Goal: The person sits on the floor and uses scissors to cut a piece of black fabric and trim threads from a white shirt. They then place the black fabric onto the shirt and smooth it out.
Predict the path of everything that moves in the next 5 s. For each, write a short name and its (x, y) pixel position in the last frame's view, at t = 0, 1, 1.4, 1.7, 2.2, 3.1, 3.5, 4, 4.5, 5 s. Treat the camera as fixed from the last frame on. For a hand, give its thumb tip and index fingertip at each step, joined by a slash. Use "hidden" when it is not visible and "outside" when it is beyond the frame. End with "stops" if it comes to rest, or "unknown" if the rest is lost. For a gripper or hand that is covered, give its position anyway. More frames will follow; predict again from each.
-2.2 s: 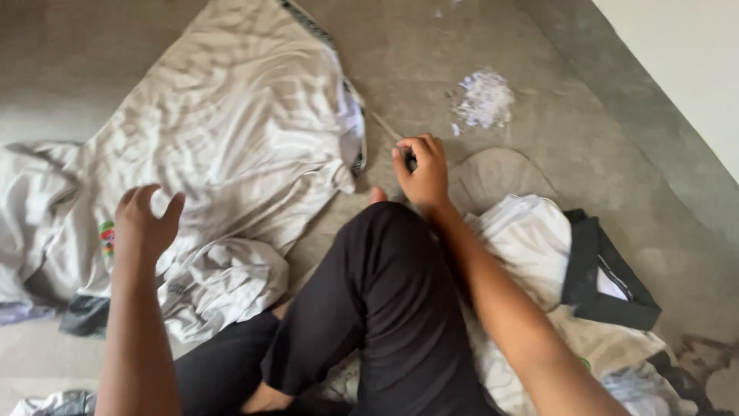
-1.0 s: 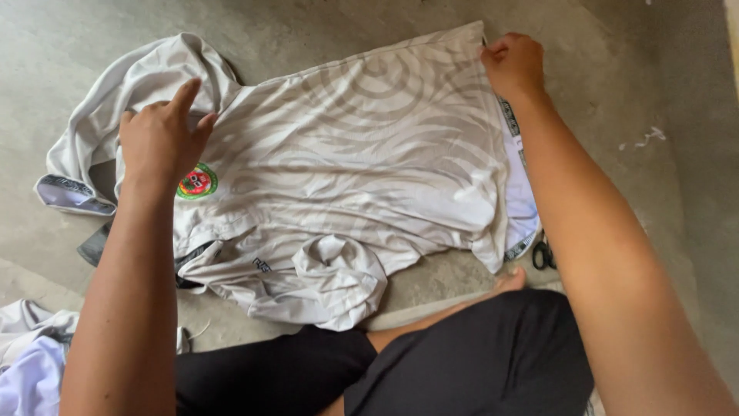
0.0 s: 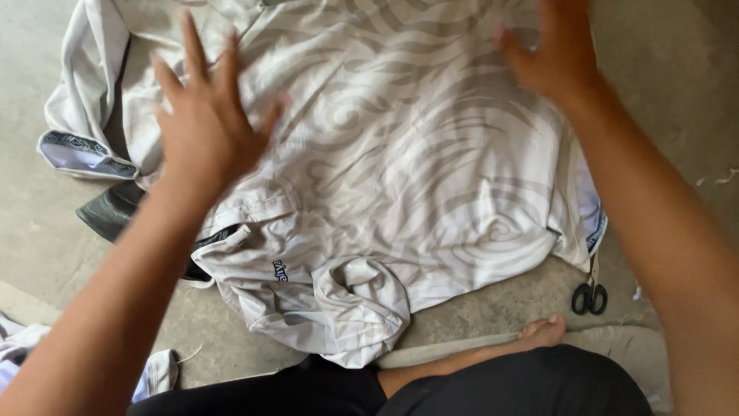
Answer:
white patterned polo shirt with black collar: (346, 144) (346, 144) (296, 150) (302, 178) (309, 201) (316, 182) (336, 215) (368, 214) (389, 214) (381, 221)
left hand: (276, 95)/(226, 29) (248, 295)/(166, 261) (212, 318)/(195, 297) (138, 355)/(150, 330) (242, 401)/(211, 371) (199, 335)/(182, 329) (235, 397)/(225, 350) (228, 347)/(187, 322) (184, 317)/(160, 312) (176, 296)/(157, 267)

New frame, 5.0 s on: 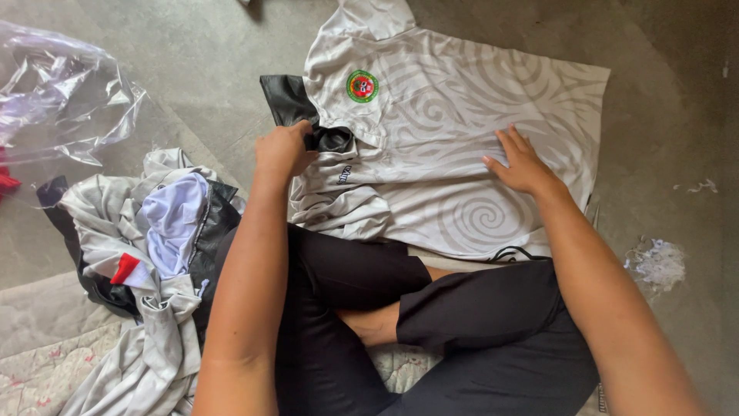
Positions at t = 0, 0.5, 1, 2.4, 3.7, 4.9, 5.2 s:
left hand: (314, 155)/(307, 135) (248, 139)/(242, 137) (278, 142)/(261, 131) (346, 145)/(337, 139) (348, 143)/(347, 139) (346, 131)/(345, 131) (345, 129)/(342, 128)
right hand: (486, 162)/(499, 135) (481, 161)/(496, 134) (481, 164)/(496, 133) (362, 133)/(362, 129) (360, 133)/(355, 129) (348, 146)/(354, 134) (349, 140)/(356, 131)

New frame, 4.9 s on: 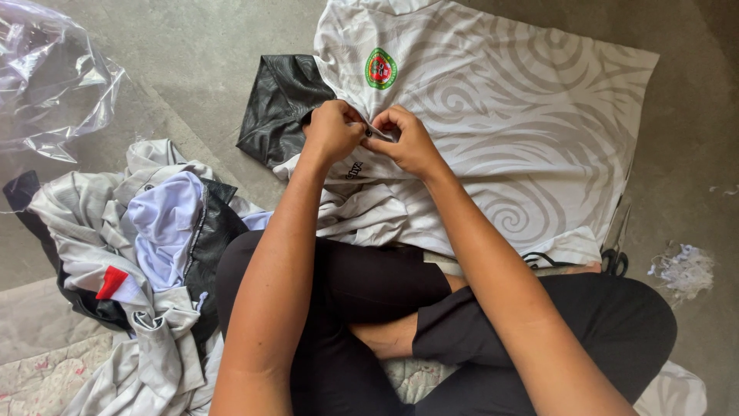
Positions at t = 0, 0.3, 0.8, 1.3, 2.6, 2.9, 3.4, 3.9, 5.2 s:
white patterned polo shirt with black collar: (468, 136) (466, 134) (466, 134) (467, 135) (469, 135) (468, 136) (469, 140) (473, 144) (492, 153)
left hand: (362, 126)/(360, 126) (362, 124)/(358, 123) (359, 124)/(375, 109) (368, 120)/(365, 128) (383, 125)/(381, 121) (382, 128)/(378, 126) (377, 134)/(364, 120) (335, 116)/(311, 111) (367, 115)/(351, 100)
right hand: (364, 145)/(372, 130) (365, 137)/(374, 127) (365, 131)/(379, 128) (383, 126)/(385, 127) (389, 115)/(390, 116) (388, 119)/(385, 124) (406, 117)/(406, 107) (553, 141)/(577, 116) (385, 126)/(387, 123)

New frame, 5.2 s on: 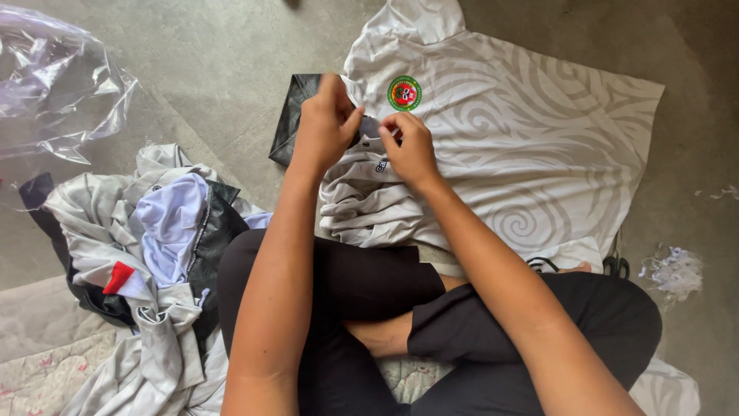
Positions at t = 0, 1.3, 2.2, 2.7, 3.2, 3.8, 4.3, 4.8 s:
left hand: (361, 118)/(346, 104) (369, 124)/(366, 127) (377, 131)/(374, 123) (373, 131)/(371, 127) (377, 133)/(376, 125) (374, 126)/(367, 119) (370, 134)/(381, 124) (375, 121)/(376, 124)

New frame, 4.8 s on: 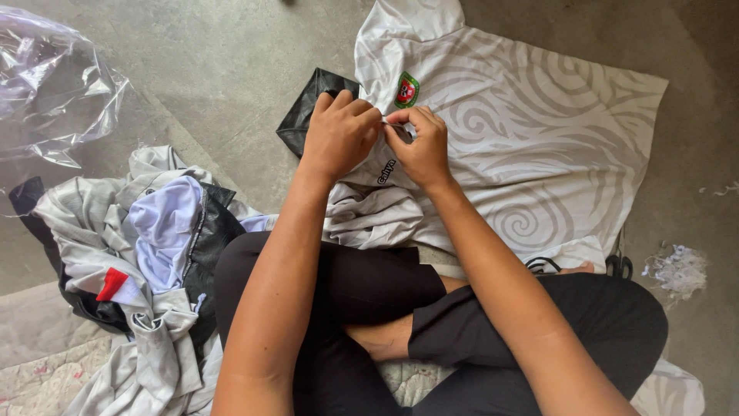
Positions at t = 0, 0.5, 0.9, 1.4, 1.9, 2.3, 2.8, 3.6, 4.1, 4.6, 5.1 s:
left hand: (373, 121)/(374, 124) (379, 132)/(378, 139) (385, 129)/(378, 124) (376, 135)/(375, 127) (371, 135)/(376, 127) (372, 136)/(378, 131) (374, 130)/(374, 124) (377, 132)/(371, 135) (381, 129)/(379, 134) (383, 129)/(387, 124) (387, 136)/(389, 130)

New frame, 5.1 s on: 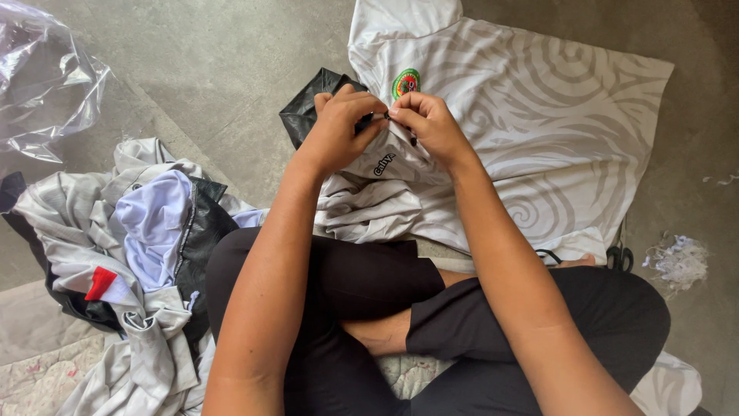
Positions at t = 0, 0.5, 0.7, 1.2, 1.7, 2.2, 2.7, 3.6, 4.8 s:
white patterned polo shirt with black collar: (485, 141) (480, 144) (476, 155) (497, 169) (495, 172) (511, 200) (482, 157) (509, 144) (510, 144)
left hand: (383, 127)/(385, 121) (353, 130)/(342, 113) (366, 158)/(358, 140) (394, 239)/(387, 205) (384, 194)/(381, 192) (430, 273)/(382, 236) (395, 198)/(377, 180) (331, 147)/(315, 129) (320, 129)/(314, 123)
right hand: (389, 114)/(387, 115) (401, 131)/(403, 126) (433, 153)/(433, 144) (543, 238)/(547, 226) (533, 265)/(541, 245) (521, 233)/(541, 208) (555, 155)/(573, 134) (564, 101)/(593, 72) (418, 172)/(412, 134)

